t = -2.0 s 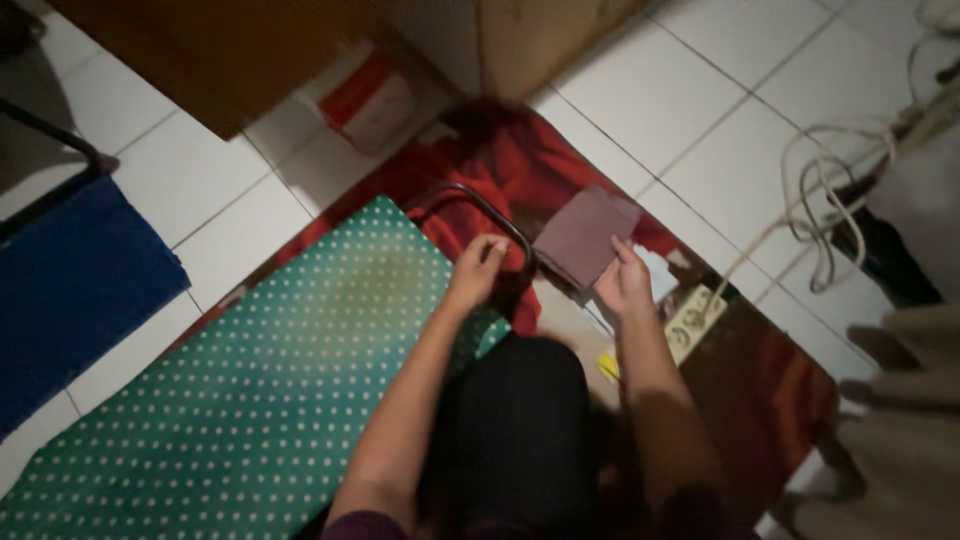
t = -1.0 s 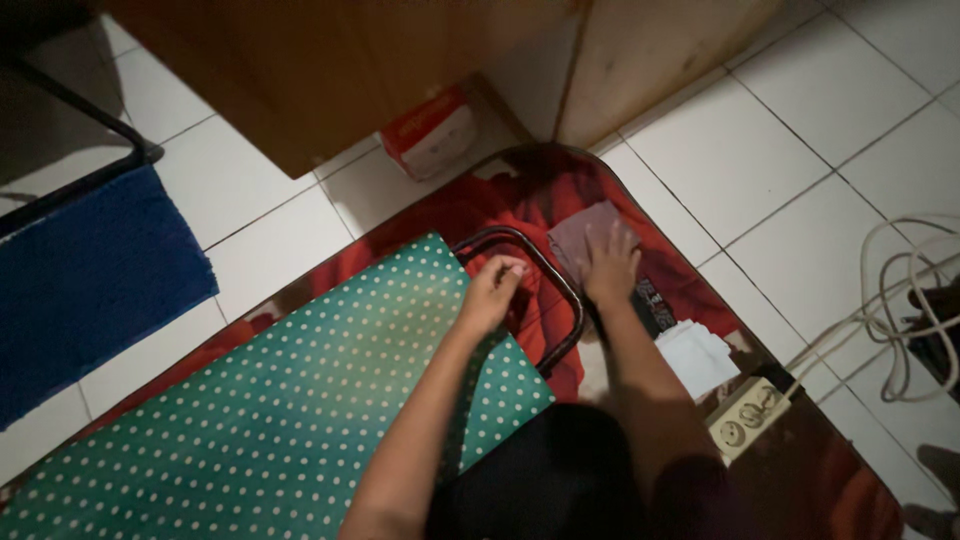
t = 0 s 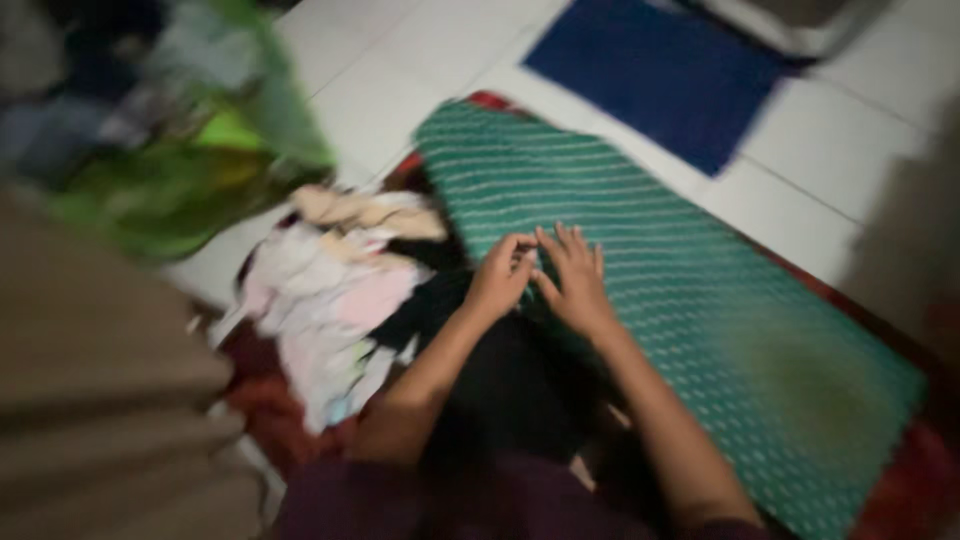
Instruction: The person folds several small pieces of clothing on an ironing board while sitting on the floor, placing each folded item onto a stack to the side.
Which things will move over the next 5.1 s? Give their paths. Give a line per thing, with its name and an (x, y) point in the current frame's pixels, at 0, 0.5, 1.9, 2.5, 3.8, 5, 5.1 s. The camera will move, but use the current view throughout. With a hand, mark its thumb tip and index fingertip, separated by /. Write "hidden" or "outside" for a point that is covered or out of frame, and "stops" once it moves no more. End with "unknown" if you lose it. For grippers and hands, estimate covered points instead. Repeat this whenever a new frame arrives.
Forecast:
white underpants: hidden (299, 283) (676, 364) (731, 322) (679, 337) stops
left hand: (531, 260)/(532, 248) (350, 301)/(330, 289) (670, 345)/(663, 334) (676, 288)/(672, 274) (654, 383)/(690, 356) (639, 308)/(633, 299) (647, 296)/(639, 288)
right hand: (534, 282)/(541, 236) (408, 302)/(394, 273) (732, 373)/(728, 356) (806, 374)/(811, 367) (694, 371)/(719, 356) (718, 355)/(723, 348) (725, 345)/(726, 339)

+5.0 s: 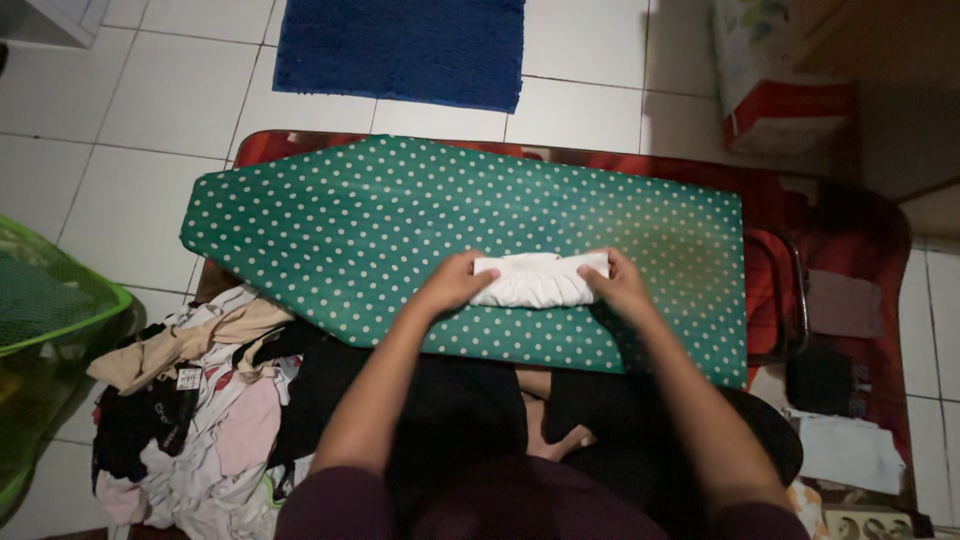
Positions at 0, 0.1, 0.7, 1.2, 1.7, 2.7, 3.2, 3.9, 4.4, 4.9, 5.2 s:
white underpants: (538, 280) (538, 277) (527, 266) (528, 264) (530, 260) (575, 250) (531, 267) (531, 258) (544, 279) (782, 400) (898, 499)
left hand: (496, 277)/(490, 271) (495, 263)/(487, 258) (474, 246)/(459, 249) (471, 244)/(460, 248) (524, 274)/(524, 240) (536, 264)/(543, 247) (518, 289)/(507, 293) (527, 254)/(507, 247) (538, 258)/(532, 247) (733, 383)/(748, 357) (820, 403)/(833, 380)
right hand: (583, 270)/(585, 261) (582, 260)/(582, 253) (572, 247)/(592, 248) (582, 230)/(593, 240) (544, 264)/(552, 235) (582, 282)/(585, 263) (552, 282)/(553, 285) (517, 285)/(534, 247) (541, 283)/(563, 237) (781, 394)/(772, 376) (915, 519)/(900, 495)

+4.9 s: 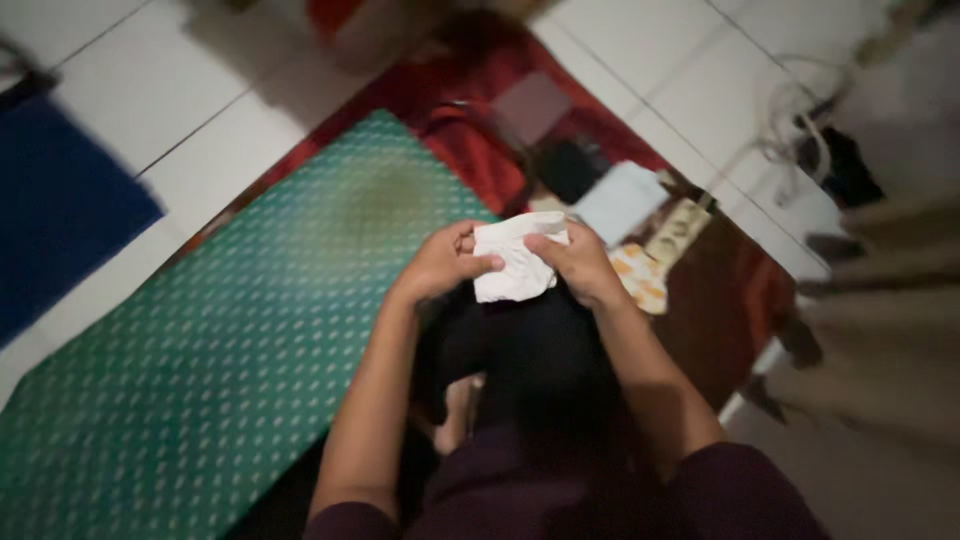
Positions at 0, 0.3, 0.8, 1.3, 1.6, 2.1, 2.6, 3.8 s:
white underpants: (518, 256) (659, 234) (638, 268) (638, 268) (626, 266) stops
left hand: (499, 265)/(498, 233) (569, 217)/(568, 190) (572, 206)/(574, 187) (571, 220)/(574, 201) (514, 219)/(516, 201) (189, 456)/(171, 447) outside outside
right hand: (532, 241)/(523, 231) (687, 231)/(672, 221) (650, 275)/(679, 265) (591, 268)/(614, 240) (530, 237)/(545, 194) (194, 466)/(141, 441) outside (152, 464)/(125, 458)

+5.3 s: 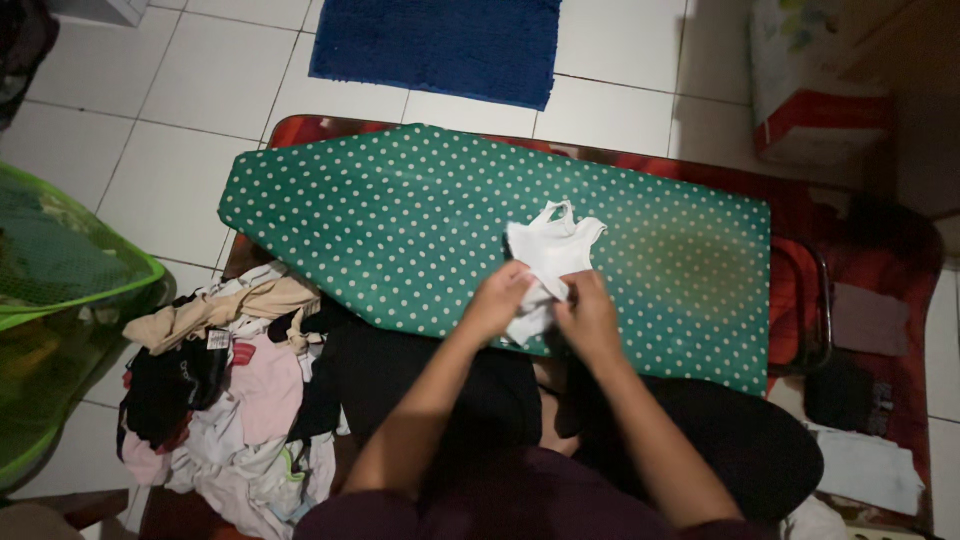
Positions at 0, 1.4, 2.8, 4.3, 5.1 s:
small white tank top: (549, 267) (564, 303) (557, 284) (532, 281) (534, 286)
left hand: (533, 279)/(538, 281) (518, 261)/(532, 263) (493, 258)/(489, 264) (485, 284)/(485, 275) (533, 278)/(534, 259)
right hand: (563, 301)/(567, 285) (597, 284)/(572, 316) (630, 278)/(634, 269) (593, 284)/(590, 287) (565, 221)/(566, 211)

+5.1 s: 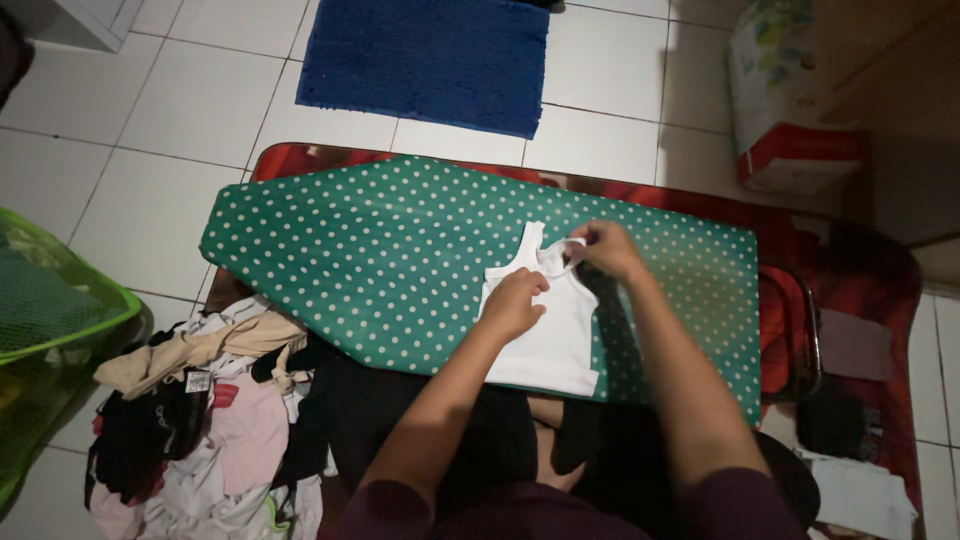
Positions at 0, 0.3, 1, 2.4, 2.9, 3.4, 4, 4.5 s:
small white tank top: (543, 318) (542, 320) (544, 313) (565, 306) (582, 298) (547, 287) (537, 293) (533, 288)
left hand: (543, 311)/(544, 292) (542, 311)/(544, 292) (496, 368)/(495, 357) (504, 334)/(507, 323) (547, 338)/(548, 334) (516, 356)/(530, 336) (499, 283)/(495, 285) (495, 270)/(489, 278)
right hand: (573, 252)/(574, 241) (580, 241)/(585, 229) (595, 376)/(595, 359) (600, 367)/(604, 357) (602, 233)/(602, 219) (539, 381)/(539, 333) (579, 287)/(582, 278) (565, 262)/(573, 252)

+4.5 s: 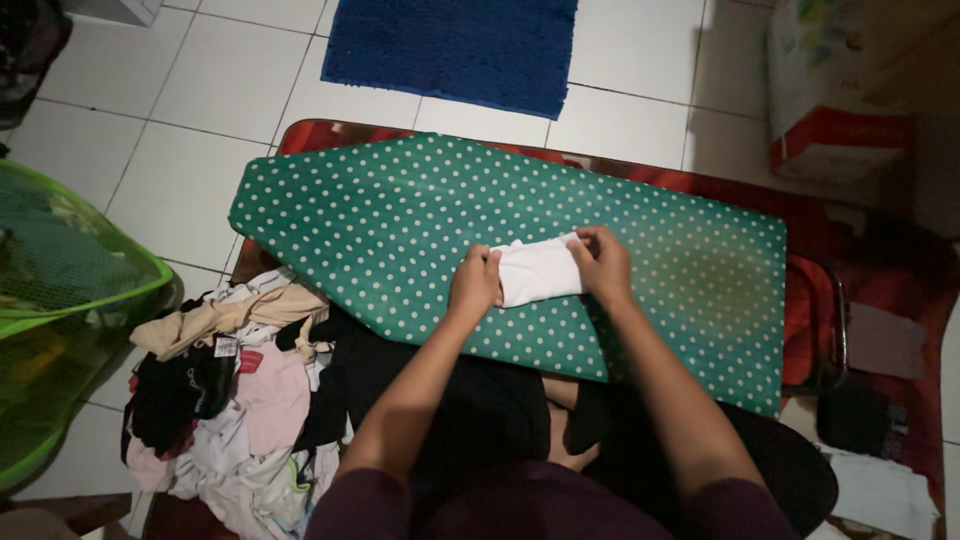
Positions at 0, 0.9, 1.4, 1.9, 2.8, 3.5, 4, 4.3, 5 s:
small white tank top: (537, 270) (539, 268) (629, 308) (886, 473) (878, 488) (897, 491) (889, 498) (889, 498) hidden
left hand: (498, 251)/(492, 259) (511, 264)/(504, 235) (625, 297)/(625, 284) (815, 433)/(822, 412) (830, 443)/(830, 433) (827, 442)/(829, 434) (799, 414)/(802, 402) (716, 339)/(721, 323) (296, 401)/(288, 391)
right hand: (571, 243)/(578, 233) (576, 275)/(593, 236) (656, 313)/(613, 316) (951, 502)/(904, 453) (891, 496)/(911, 494) (906, 499)/outside (840, 443)/(928, 466) (765, 349)/(841, 322) (328, 396)/(298, 361)

